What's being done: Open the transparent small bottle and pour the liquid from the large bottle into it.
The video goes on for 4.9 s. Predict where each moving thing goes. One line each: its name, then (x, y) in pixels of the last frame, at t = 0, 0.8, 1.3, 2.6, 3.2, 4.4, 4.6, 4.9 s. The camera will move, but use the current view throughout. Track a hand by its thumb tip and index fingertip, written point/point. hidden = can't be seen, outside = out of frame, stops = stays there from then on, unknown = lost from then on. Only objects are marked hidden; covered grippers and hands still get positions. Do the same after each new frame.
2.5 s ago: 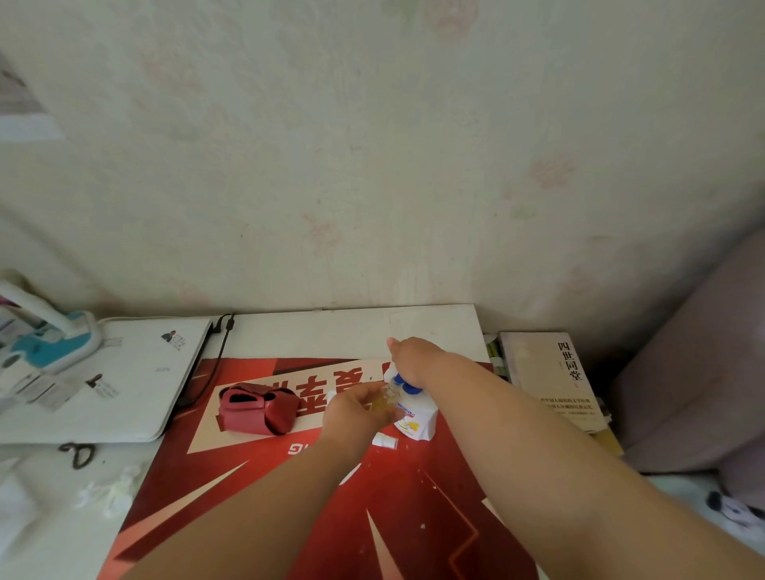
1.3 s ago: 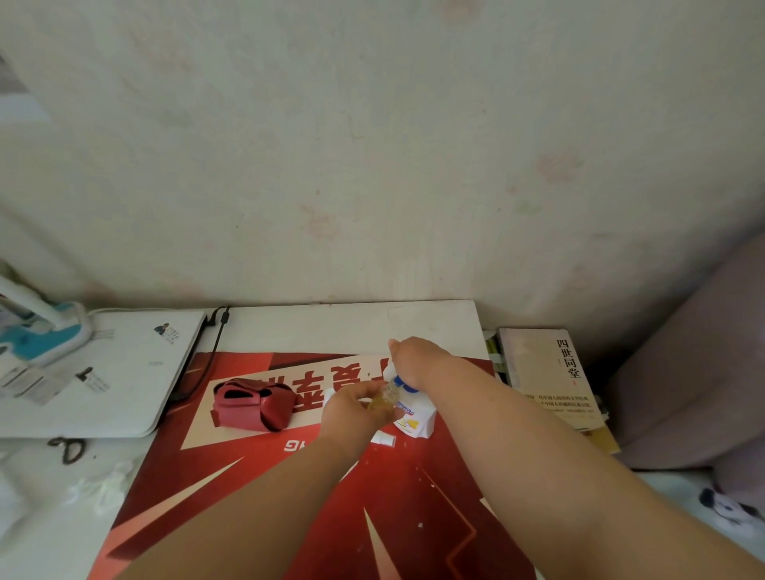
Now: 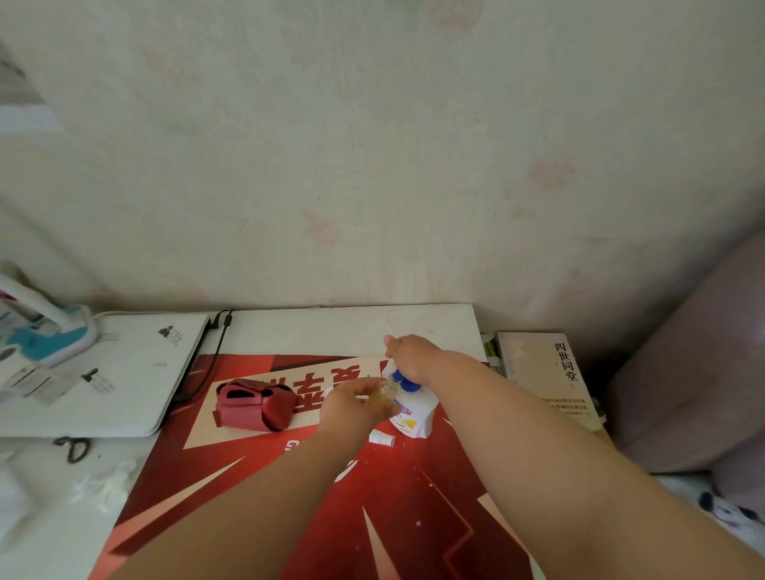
right hand: (402, 372)/(390, 342) (401, 373)/(389, 342) (401, 370)/(390, 341) (402, 377)/(388, 343) (404, 374)/(389, 339) (391, 329)/(391, 356) (392, 331)/(392, 356) (385, 330)/(391, 357)

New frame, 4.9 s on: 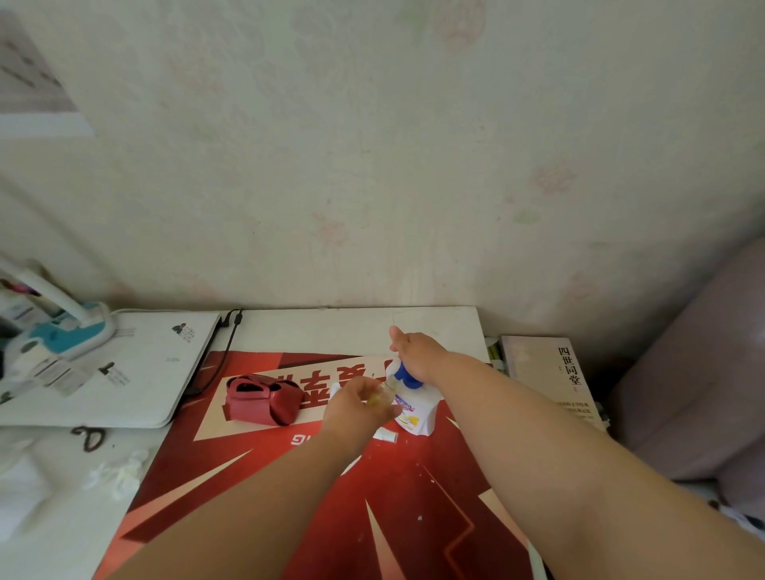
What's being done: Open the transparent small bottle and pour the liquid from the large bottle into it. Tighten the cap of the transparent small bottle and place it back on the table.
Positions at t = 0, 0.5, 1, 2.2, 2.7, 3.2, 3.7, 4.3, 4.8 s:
small transparent bottle: (380, 397) (381, 396) (376, 392) (343, 363) (300, 382) (280, 395) (280, 416) (288, 423) (265, 421)
white spray cap: (385, 435) (385, 435) (385, 435) (385, 435) (385, 435) hidden hidden hidden (318, 423)
left hand: (401, 403)/(383, 384) (402, 402)/(383, 385) (397, 400)/(380, 389) (352, 371)/(340, 356) (322, 375)/(301, 370) (303, 393)/(281, 381) (301, 414)/(280, 399) (307, 424)/(288, 413) (282, 417)/(269, 412)
right hand: (390, 327)/(396, 354) (395, 326)/(398, 348) (405, 328)/(404, 333) (328, 373)/(344, 355) (348, 379)/(345, 365) (352, 414)/(351, 412) (359, 424)/(364, 417) (370, 438)/(363, 422) (317, 423)/(316, 414)

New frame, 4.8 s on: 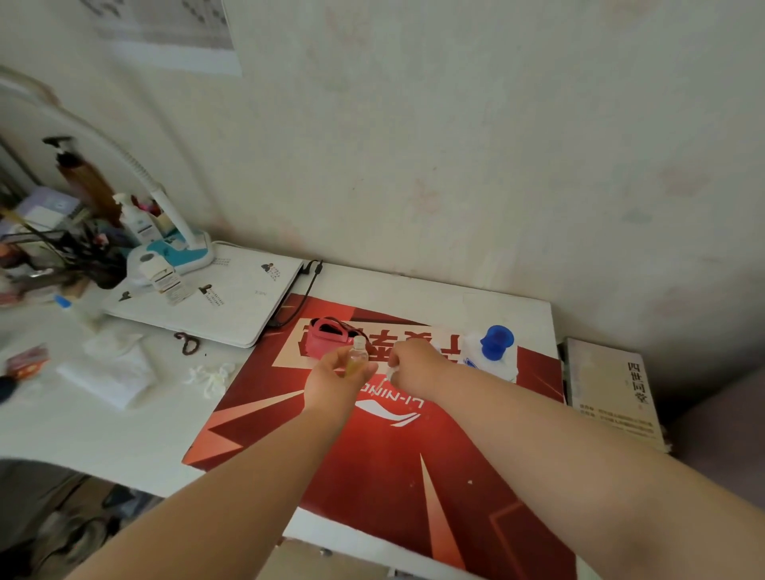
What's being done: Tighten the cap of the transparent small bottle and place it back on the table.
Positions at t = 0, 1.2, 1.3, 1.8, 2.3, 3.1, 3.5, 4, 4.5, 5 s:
small transparent bottle: (356, 356) (385, 321) (387, 320) (401, 324) (405, 332) (415, 335) (416, 332) (416, 332) (419, 336) (412, 336)
white spray cap: (391, 373) (437, 262) (438, 263) (430, 292) (428, 307) (437, 310) (440, 304) (437, 309) (443, 317) (434, 314)
left hand: (373, 356)/(360, 350) (400, 323)/(386, 312) (403, 323)/(388, 311) (419, 326)/(407, 312) (425, 332)/(413, 314) (433, 332)/(421, 316) (439, 331)/(423, 310) (434, 332)/(424, 315) (437, 336)/(433, 323) (432, 334)/(423, 319)
right hand: (395, 371)/(393, 364) (435, 262)/(434, 238) (437, 263)/(436, 239) (432, 295)/(424, 269) (422, 303)/(420, 281) (424, 292)/(430, 295) (427, 302)/(425, 288) (427, 291)/(427, 284) (430, 292)/(448, 315) (427, 306)/(436, 308)

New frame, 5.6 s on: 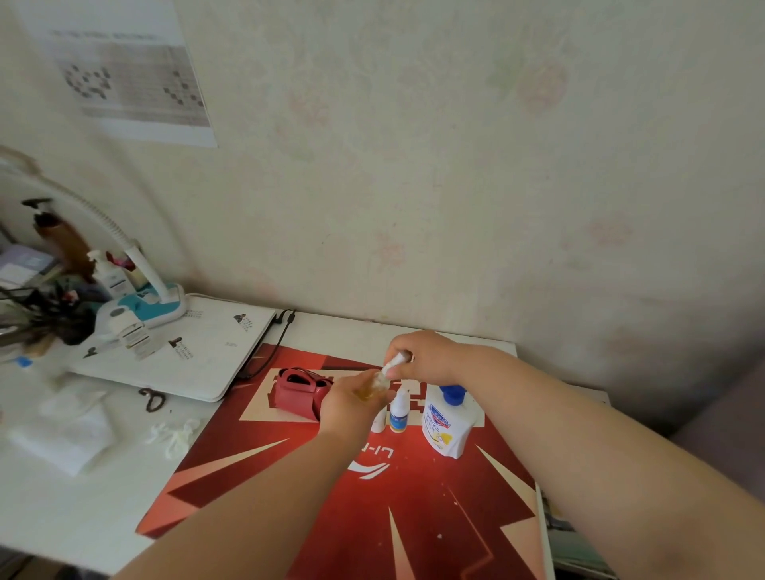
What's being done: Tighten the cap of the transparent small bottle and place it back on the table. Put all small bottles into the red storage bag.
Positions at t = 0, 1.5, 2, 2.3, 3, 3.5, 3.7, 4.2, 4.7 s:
small transparent bottle: (371, 387) (341, 406) (354, 401) (352, 407) stops
white spray cap: (393, 364) (344, 381) (351, 382) (347, 389) hidden hidden hidden hidden hidden
red storage bag: (302, 395) (302, 395) (302, 395) (302, 395) (302, 395) (300, 393) (300, 395) (300, 408) (302, 423)
left hand: (389, 385)/(388, 376) (335, 433)/(335, 420) (312, 441)/(319, 435) (303, 425)/(311, 418) (285, 427)/(289, 439) (269, 422)/(277, 418) (259, 427)/(265, 423) (250, 430)/(255, 427) (256, 433)/(263, 437)
right hand: (384, 370)/(387, 366) (333, 377)/(360, 385) (346, 378)/(358, 383) (345, 384)/(357, 386) (336, 374)/(352, 376) (301, 367)/(307, 367) (308, 368)/(308, 371) (306, 374)/(310, 375) (309, 393)/(311, 393)

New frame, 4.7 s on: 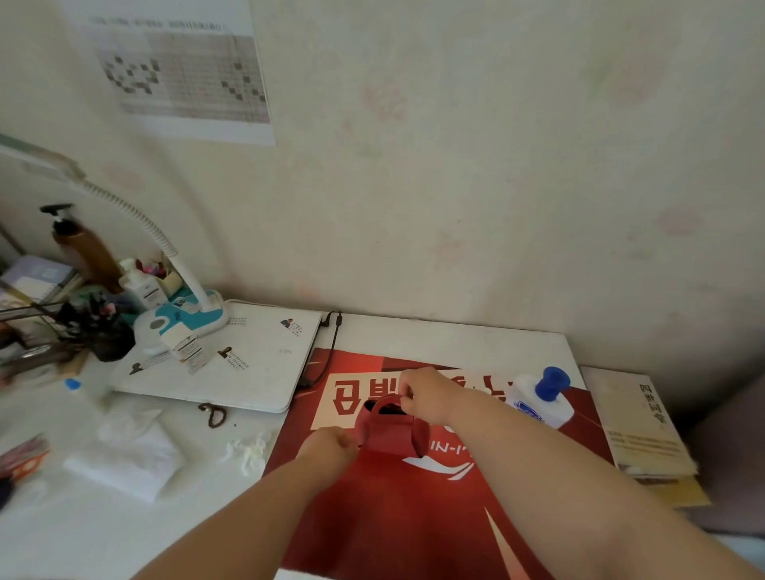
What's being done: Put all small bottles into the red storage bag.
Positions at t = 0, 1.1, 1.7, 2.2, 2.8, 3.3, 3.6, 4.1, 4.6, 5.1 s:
red storage bag: (392, 429) (451, 479) (454, 476) (451, 473) (452, 475) stops
small white bottle with blue label: hidden (495, 410) (495, 410) (485, 409) (495, 370) (484, 431) (476, 439) (477, 446) (472, 459) (470, 456)
left hand: (351, 444)/(354, 447) (425, 456)/(434, 455) (428, 458)/(438, 460) (428, 458)/(444, 434) (433, 460)/(445, 433) stops
right hand: (404, 398)/(403, 399) (478, 436)/(465, 416) (492, 403)/(478, 370) (481, 412)/(479, 395) (507, 354)/(506, 332) (495, 404)/(483, 389) (481, 411)/(470, 400) (487, 424)/(469, 417) (468, 445)/(469, 435) (456, 390)/(447, 378)

